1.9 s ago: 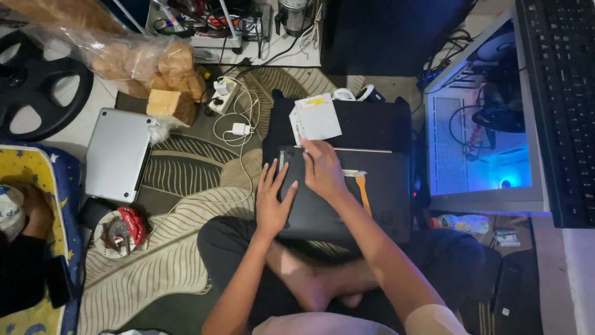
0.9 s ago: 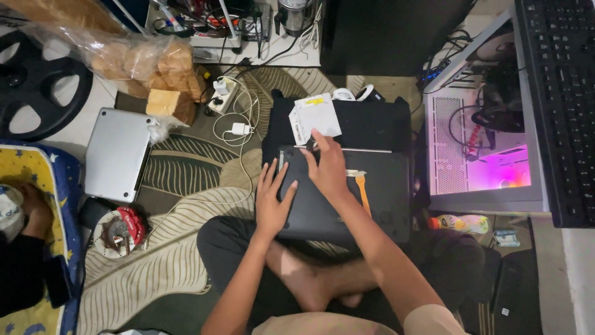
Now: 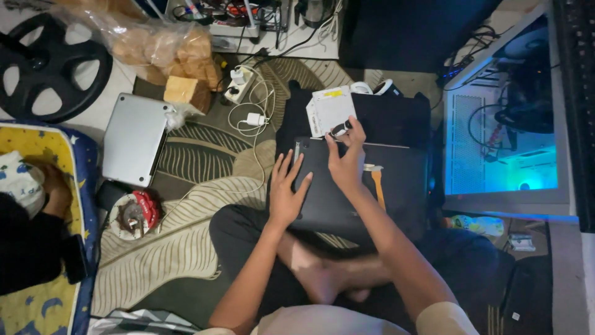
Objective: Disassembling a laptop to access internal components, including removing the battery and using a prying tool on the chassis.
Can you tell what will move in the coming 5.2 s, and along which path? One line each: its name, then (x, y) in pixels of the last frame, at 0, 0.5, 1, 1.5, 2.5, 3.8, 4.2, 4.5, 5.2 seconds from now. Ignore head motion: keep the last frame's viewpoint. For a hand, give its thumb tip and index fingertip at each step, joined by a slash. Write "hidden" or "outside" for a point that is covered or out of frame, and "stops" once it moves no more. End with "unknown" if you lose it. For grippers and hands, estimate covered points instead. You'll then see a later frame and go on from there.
small black and silver screwdriver: (339, 129) (310, 125) (308, 130) (302, 132) (302, 130) (315, 130) (316, 159) (294, 169) (289, 172)
left hand: (310, 174)/(302, 154) (308, 175)/(300, 154) (309, 176)/(301, 155) (309, 175)/(301, 154) (308, 175)/(301, 154) (309, 176)/(301, 155) (308, 205)/(298, 155) (303, 205)/(295, 153) (301, 204)/(299, 158)
right hand: (331, 137)/(353, 116) (304, 133)/(320, 109) (298, 136)/(314, 115) (293, 140)/(304, 117) (296, 136)/(303, 115) (307, 138)/(327, 121) (307, 169)/(333, 144) (292, 178)/(300, 155) (286, 179)/(285, 159)

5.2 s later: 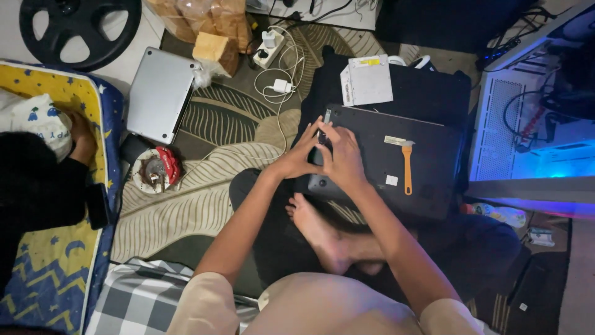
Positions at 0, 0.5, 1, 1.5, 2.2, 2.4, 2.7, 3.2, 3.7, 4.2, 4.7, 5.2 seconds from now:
small black and silver screwdriver: (323, 136) (323, 139) (328, 179) (314, 188) (319, 183) (318, 185) (324, 182) (466, 227) (473, 221) (460, 218) (451, 200) (413, 159)
orange-handled brush: (407, 167) (407, 167) (407, 167) (407, 167) (407, 167) (407, 167) (407, 167) (407, 167) (407, 167) (407, 167) (407, 167) (401, 147)
left hand: (328, 172)/(331, 126) (328, 173)/(329, 126) (331, 174)/(333, 125) (331, 173)/(333, 124) (329, 173)/(336, 125) (332, 175)/(338, 124) (336, 175)/(336, 125) (342, 151)/(335, 124) (342, 151)/(335, 124) (343, 152)/(336, 125) (343, 154)/(325, 148) (343, 154)/(329, 143)
right hand: (318, 144)/(321, 121) (321, 146)/(317, 124) (323, 189)/(338, 169) (313, 193)/(310, 179) (313, 189)/(312, 174) (311, 190)/(313, 174) (323, 190)/(326, 176) (452, 224)/(480, 225) (456, 217)/(485, 216) (445, 218)/(485, 214) (439, 203)/(451, 190) (414, 164)/(416, 156)

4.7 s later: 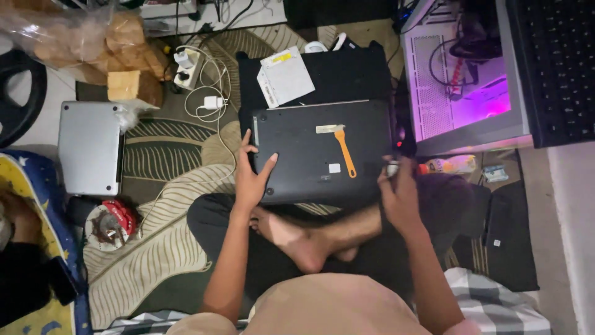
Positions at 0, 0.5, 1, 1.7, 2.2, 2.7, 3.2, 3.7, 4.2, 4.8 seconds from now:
black laptop bottom cover: (323, 153) (323, 153) (322, 153) (324, 148) (282, 120) (166, 139) (227, 118) (240, 130) (235, 126) (235, 126)
small black and silver screwdriver: (391, 168) (349, 139) (365, 116) (384, 127) (448, 188) (420, 197) (425, 201) (400, 197) (339, 150) (334, 153)
orange-handled brush: (345, 152) (334, 130) (343, 83) stops
left hand: (275, 156)/(257, 155) (275, 157)/(260, 149) (275, 156)/(261, 142) (278, 138)/(266, 140) (204, 184)/(187, 173) (183, 184)/(171, 185) (232, 162)/(235, 157) (258, 177)/(240, 146) (220, 185)/(212, 180) (292, 157)/(302, 150)
right hand: (382, 175)/(389, 159) (351, 143)/(351, 135) (361, 114)/(358, 105) (380, 128)/(380, 117) (443, 173)/(445, 174) (412, 185)/(409, 188) (417, 191)/(414, 189) (385, 179)/(387, 178) (337, 152)/(341, 145) (336, 154)/(340, 151)

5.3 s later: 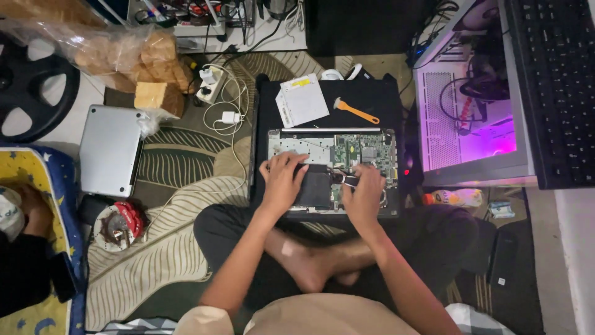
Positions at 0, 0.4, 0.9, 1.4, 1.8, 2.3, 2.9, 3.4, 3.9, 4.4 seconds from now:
orange-handled brush: (356, 112) (356, 112) (356, 112) (352, 109) (367, 111) (348, 234) (357, 206) (351, 192) (363, 180) (375, 166)
flat black laptop battery: (306, 186) (303, 180) (266, 200) (295, 254) (293, 231) (327, 205) (343, 209) (333, 211) stops
left hand: (306, 168)/(307, 159) (301, 163)/(301, 165) (240, 186)/(249, 181) (287, 246)/(289, 225) (279, 225)/(275, 218) (293, 195)/(333, 192) (315, 186)/(347, 192) (302, 184)/(343, 197) (309, 180)/(321, 192) (314, 186)/(312, 194)
right hand: (346, 178)/(354, 171) (343, 174)/(355, 169) (336, 177)/(343, 168) (358, 115)/(363, 105) (370, 122)/(365, 114) (341, 235)/(338, 229) (349, 205)/(343, 210) (347, 192)/(344, 191) (362, 175)/(357, 179) (375, 161)/(370, 164)

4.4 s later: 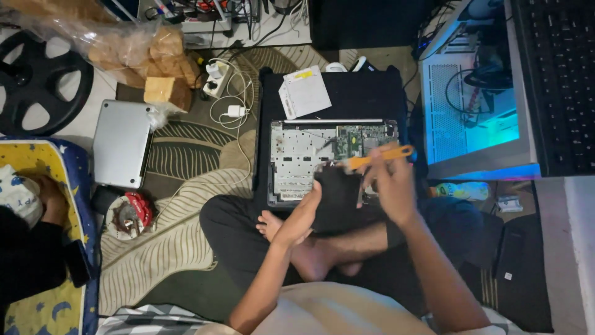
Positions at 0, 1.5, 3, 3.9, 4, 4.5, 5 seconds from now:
orange-handled brush: (377, 157) (369, 207) (337, 236) (362, 217) (381, 226) (508, 258) (490, 248)
flat black laptop battery: (337, 199) (326, 199) (327, 206) (323, 207) (322, 208) (308, 213) (306, 213)
left hand: (317, 177)/(316, 187) (322, 177)/(301, 155) (303, 183)/(331, 165) (293, 181)/(317, 162) (292, 183)/(317, 164) (290, 188)/(312, 169) (285, 187)/(308, 170)
right hand: (377, 152)/(372, 156) (371, 204)/(358, 206) (331, 230)/(317, 233) (361, 217)/(355, 221) (381, 219)/(366, 227) (489, 242)/(503, 259) (489, 246)/(497, 251)

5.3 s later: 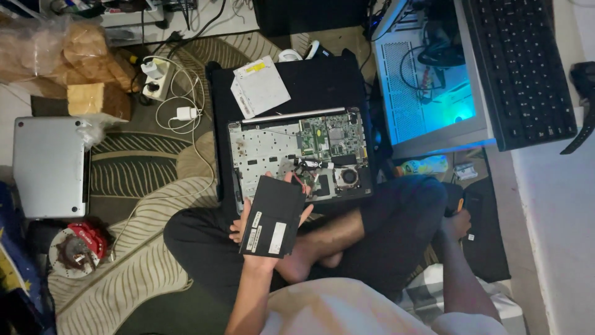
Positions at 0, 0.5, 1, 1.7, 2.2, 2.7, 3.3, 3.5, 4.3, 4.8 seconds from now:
orange-handled brush: (458, 210) (462, 199) hidden hidden hidden hidden (467, 199) (449, 201) (339, 212) (352, 196)
flat black laptop battery: (272, 217) (273, 216) (273, 217) (271, 216) (272, 216) (271, 216) (274, 221) (279, 219) (299, 224) (304, 235)
left hand: (246, 194)/(269, 172) (246, 194)/(268, 171) (248, 194)/(269, 171) (246, 194)/(267, 172) (246, 193)/(268, 171) (244, 195)/(266, 171) (253, 195)/(282, 178) (304, 216)/(267, 199) (291, 214)/(313, 211) (301, 227)/(321, 209)
right hand: (446, 208)/(455, 216) (453, 203)/(468, 201) (448, 197)/(481, 193) (448, 196)/(478, 194) (449, 198)/(473, 196) (446, 197)/(473, 193) (453, 190)/(470, 196) (460, 206)/(485, 200) (350, 213)/(339, 217) (354, 190)/(340, 196)

